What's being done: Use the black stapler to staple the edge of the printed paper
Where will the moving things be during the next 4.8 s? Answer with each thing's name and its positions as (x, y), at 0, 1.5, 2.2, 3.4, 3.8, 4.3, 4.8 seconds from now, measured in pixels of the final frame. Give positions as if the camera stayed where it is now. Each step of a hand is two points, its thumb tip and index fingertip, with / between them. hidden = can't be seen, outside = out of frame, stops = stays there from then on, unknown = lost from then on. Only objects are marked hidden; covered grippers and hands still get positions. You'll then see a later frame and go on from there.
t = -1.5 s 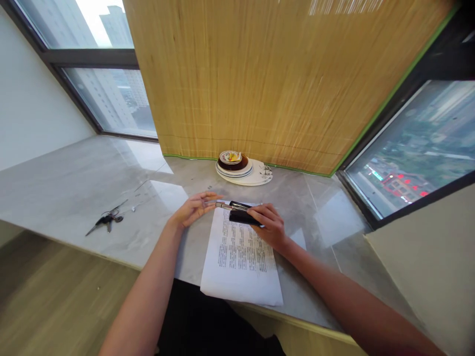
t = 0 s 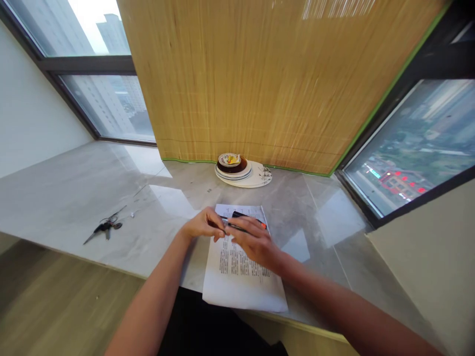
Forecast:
black stapler: (249, 220) (243, 221) (246, 220) (246, 219) (248, 219) (242, 226) (237, 232)
left hand: (225, 235)/(225, 235) (216, 196)/(214, 198) (228, 215)/(230, 207) (229, 218)/(231, 217) (221, 217)/(223, 217) (231, 223)/(229, 216) (218, 204)/(212, 213)
right hand: (237, 238)/(228, 230) (244, 224)/(238, 212) (246, 223)/(240, 212) (246, 223)/(240, 212) (249, 221)/(244, 211) (243, 228)/(239, 218) (237, 237)/(232, 225)

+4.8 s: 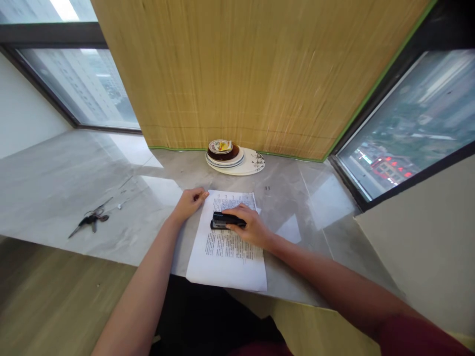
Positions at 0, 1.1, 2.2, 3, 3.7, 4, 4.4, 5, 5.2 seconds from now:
black stapler: (227, 221) (266, 225) (230, 219) (293, 258) (274, 255) (272, 254) (269, 255) (310, 220) (248, 215)
printed paper sheets: (229, 240) (265, 245) (232, 237) (232, 237) (230, 235) (229, 236) (227, 235) (223, 240) (223, 240)
left hand: (208, 193)/(202, 203) (188, 180)/(184, 194) (217, 207)/(220, 203) stops
right hand: (227, 225)/(221, 214) (252, 202)/(252, 190) (226, 213)/(222, 201) (297, 263)/(283, 248) (279, 261)/(258, 250) (278, 261)/(257, 249) (279, 260)/(252, 252) (312, 224)/(311, 205) (253, 214)/(244, 202)

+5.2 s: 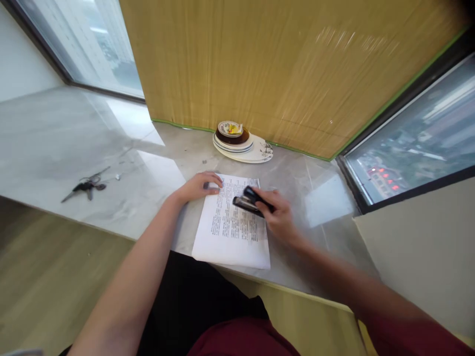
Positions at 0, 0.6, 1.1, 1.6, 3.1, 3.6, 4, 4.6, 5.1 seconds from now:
black stapler: (253, 202) (233, 196) (235, 192) (232, 185) (238, 195) stops
left hand: (221, 192)/(223, 189) (209, 180)/(217, 182) (199, 161)/(210, 165) (209, 176)/(218, 180) (206, 172)/(208, 162) (203, 174)/(209, 174) (192, 163)/(193, 164) (196, 165)/(197, 161) (217, 179)/(216, 177)
right hand: (259, 201)/(252, 188) (244, 189)/(234, 182) (236, 196)/(232, 186) (237, 197)/(226, 194) (263, 174)/(261, 175) (272, 174)/(269, 171) (257, 182)/(251, 181) (255, 183)/(249, 185) (253, 184)/(247, 186)

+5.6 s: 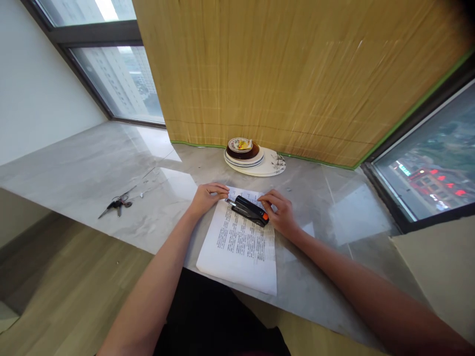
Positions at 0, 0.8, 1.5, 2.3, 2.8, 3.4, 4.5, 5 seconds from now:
black stapler: (250, 211) (250, 211) (248, 209) (275, 211) (308, 268) (289, 257) (263, 207) (284, 226)
printed paper sheets: (240, 240) (240, 240) (240, 240) (240, 240) (244, 235) (244, 235) (242, 240) (281, 254)
left hand: (229, 195)/(230, 192) (232, 203)/(233, 201) (229, 201)/(230, 201) (241, 215)/(246, 205) (241, 220)/(246, 210) (242, 220)/(245, 210) (235, 199)/(241, 199) (225, 188)/(230, 189)
right hand: (263, 200)/(258, 203) (263, 200)/(258, 204) (251, 216)/(243, 201) (277, 216)/(272, 203) (314, 276)/(302, 264) (294, 265)/(279, 254) (266, 209)/(259, 195) (294, 214)/(286, 205)

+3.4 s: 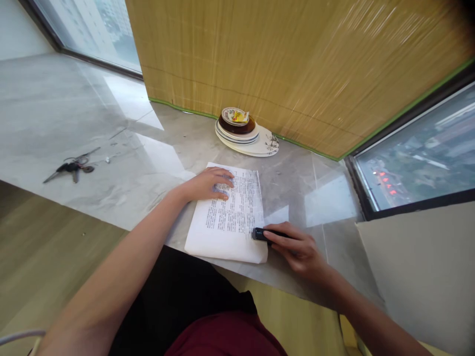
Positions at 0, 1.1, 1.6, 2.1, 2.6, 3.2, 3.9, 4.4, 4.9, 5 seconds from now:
black stapler: (271, 236) (254, 186) (270, 208) (236, 201) (236, 201) (235, 199) (234, 187) (234, 187) (246, 190) (242, 195)
printed paper sheets: (229, 214) (227, 218) (265, 233) (230, 225) (206, 220) (224, 226) stops
left hand: (228, 199)/(233, 189) (224, 176)/(230, 176) (214, 162)/(219, 164) (178, 136)/(183, 137) (158, 133)/(163, 152) (217, 185)/(216, 186) (206, 172)/(215, 173) (206, 160)/(220, 169) (202, 161)/(208, 158) (202, 155)/(206, 152)
right hand: (276, 244)/(265, 234) (257, 189)/(252, 173) (283, 196)/(276, 186) (227, 175)/(235, 163) (213, 172)/(212, 159) (244, 210)/(242, 197) (243, 192)/(247, 177) (247, 196)/(236, 190) (244, 195)/(246, 187) (241, 200)/(244, 192)

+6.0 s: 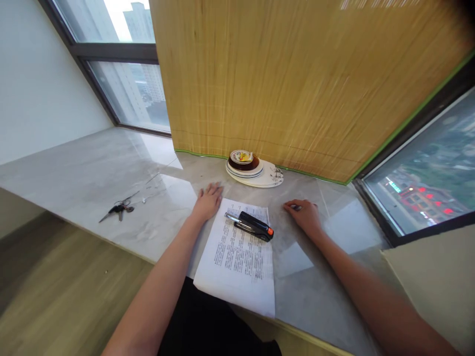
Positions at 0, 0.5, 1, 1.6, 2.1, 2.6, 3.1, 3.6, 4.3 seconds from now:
black stapler: (253, 226) (248, 226) (254, 218) (254, 218) (254, 218) (253, 218) (255, 221) (278, 234) (290, 280)
printed paper sheets: (238, 257) (238, 257) (238, 257) (238, 257) (238, 257) (238, 257) (238, 257) (241, 249) (240, 246)
left hand: (221, 199)/(224, 190) (221, 196)/(221, 192) (225, 195)/(227, 194) (238, 212)/(241, 210) (238, 213)/(242, 210) (238, 214)/(240, 213) (239, 219)/(239, 212) (244, 232)/(252, 220) (245, 234)/(251, 221)
right hand: (286, 204)/(286, 206) (247, 229)/(244, 213) (255, 220)/(251, 205) (255, 220)/(251, 206) (254, 220)/(250, 206) (255, 221)/(250, 206) (254, 225)/(252, 211) (275, 238)/(270, 222) (286, 281)/(275, 263)

